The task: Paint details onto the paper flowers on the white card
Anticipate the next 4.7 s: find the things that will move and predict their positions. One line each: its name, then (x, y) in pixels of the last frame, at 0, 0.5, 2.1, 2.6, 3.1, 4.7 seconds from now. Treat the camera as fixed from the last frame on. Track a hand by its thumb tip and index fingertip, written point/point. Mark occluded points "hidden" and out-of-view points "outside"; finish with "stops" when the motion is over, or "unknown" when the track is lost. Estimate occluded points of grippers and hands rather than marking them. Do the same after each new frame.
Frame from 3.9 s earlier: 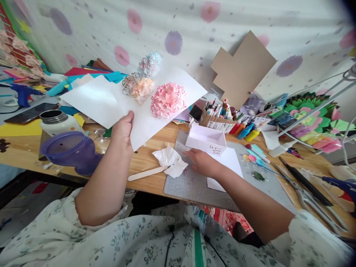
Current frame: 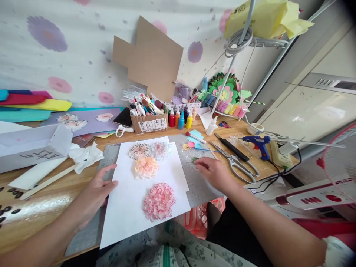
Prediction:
white card with paper flowers: (146, 187) (121, 166) hidden (107, 116) (141, 189) (147, 179)
thin blue paintbrush: (206, 150) (206, 150) (206, 150) (206, 150) (206, 150) (204, 137)
left hand: (124, 179)/(119, 166) (88, 166)/(83, 149) unknown
right hand: (194, 169)/(193, 167) (157, 147)/(157, 152) unknown

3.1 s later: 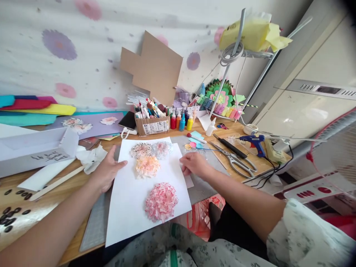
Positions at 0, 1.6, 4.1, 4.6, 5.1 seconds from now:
white card with paper flowers: (148, 187) (153, 177) stops
thin blue paintbrush: (206, 149) (203, 137) hidden (216, 127) (219, 130)
clear plastic palette with paint blobs: (191, 147) (191, 147) (217, 120) (208, 123) (208, 123)
left hand: (131, 162)/(117, 146) (120, 157)/(119, 156) unknown
right hand: (179, 158)/(180, 159) (202, 148)/(204, 146) (218, 121)/(221, 119) (216, 128)/(217, 126) (221, 135)/(222, 132)

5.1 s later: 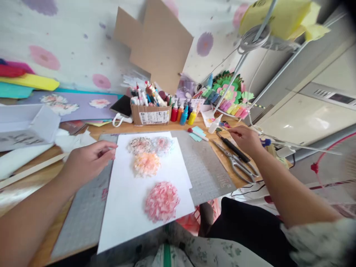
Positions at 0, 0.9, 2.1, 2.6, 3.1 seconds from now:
white card with paper flowers: (146, 185) (151, 180) (163, 160) stops
right hand: (226, 134)/(226, 132) (196, 184)/(195, 187) (154, 108)/(156, 108) (154, 103)/(157, 100) (146, 102)/(149, 98)

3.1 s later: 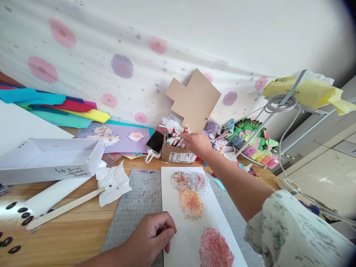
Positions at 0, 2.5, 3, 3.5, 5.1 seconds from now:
right hand: (182, 143)/(184, 139) (169, 131)/(170, 130) (169, 129)/(170, 126) (196, 97)/(196, 100) (178, 143)/(178, 138)

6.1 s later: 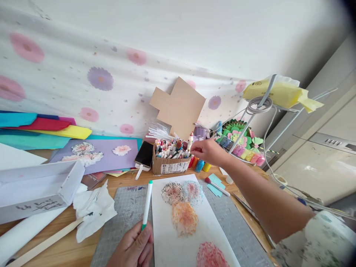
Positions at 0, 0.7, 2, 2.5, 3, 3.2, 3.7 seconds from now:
cardboard box of markers: (172, 158) (171, 158) (98, 252) (97, 265) (89, 264) (87, 257) (79, 257)
white marker with green cap: (147, 204) (138, 200) hidden outside outside outside outside
left hand: (150, 225)/(151, 244) (146, 219)/(145, 232) unknown
right hand: (188, 154)/(190, 153) (177, 165)/(179, 160) (135, 253)/(138, 241) (146, 247)/(150, 245) (135, 253)/(143, 239) (125, 258)/(137, 241) (136, 244)/(128, 230)

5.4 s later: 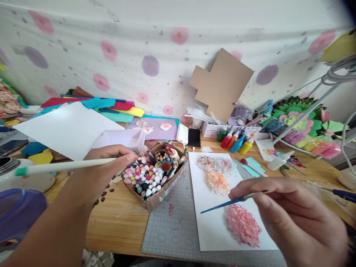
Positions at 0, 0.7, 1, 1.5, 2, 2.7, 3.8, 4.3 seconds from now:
cardboard box of markers: (156, 174) (156, 174) (156, 174) (156, 174) (152, 174) (188, 115) (158, 147) (158, 147)
white marker with green cap: (67, 166) (116, 151) (135, 151) hidden hidden hidden hidden hidden
thin blue paintbrush: (229, 202) (224, 216) (221, 216) (180, 171) hidden hidden (181, 144) (255, 149)
left hand: (134, 153)/(132, 157) (144, 156)/(135, 164) (154, 159)/(144, 163) (153, 156)/(147, 167) (130, 151)/(131, 146) (165, 147)/(163, 145) (141, 148)/(136, 140) (179, 175)/(185, 174)
right hand: (255, 195)/(254, 193) (244, 216)/(236, 208) (239, 213)/(233, 206) (186, 190)/(180, 184) (170, 185)/(175, 177) (192, 122)/(198, 121) (183, 146)/(182, 147) (259, 114)/(241, 126)

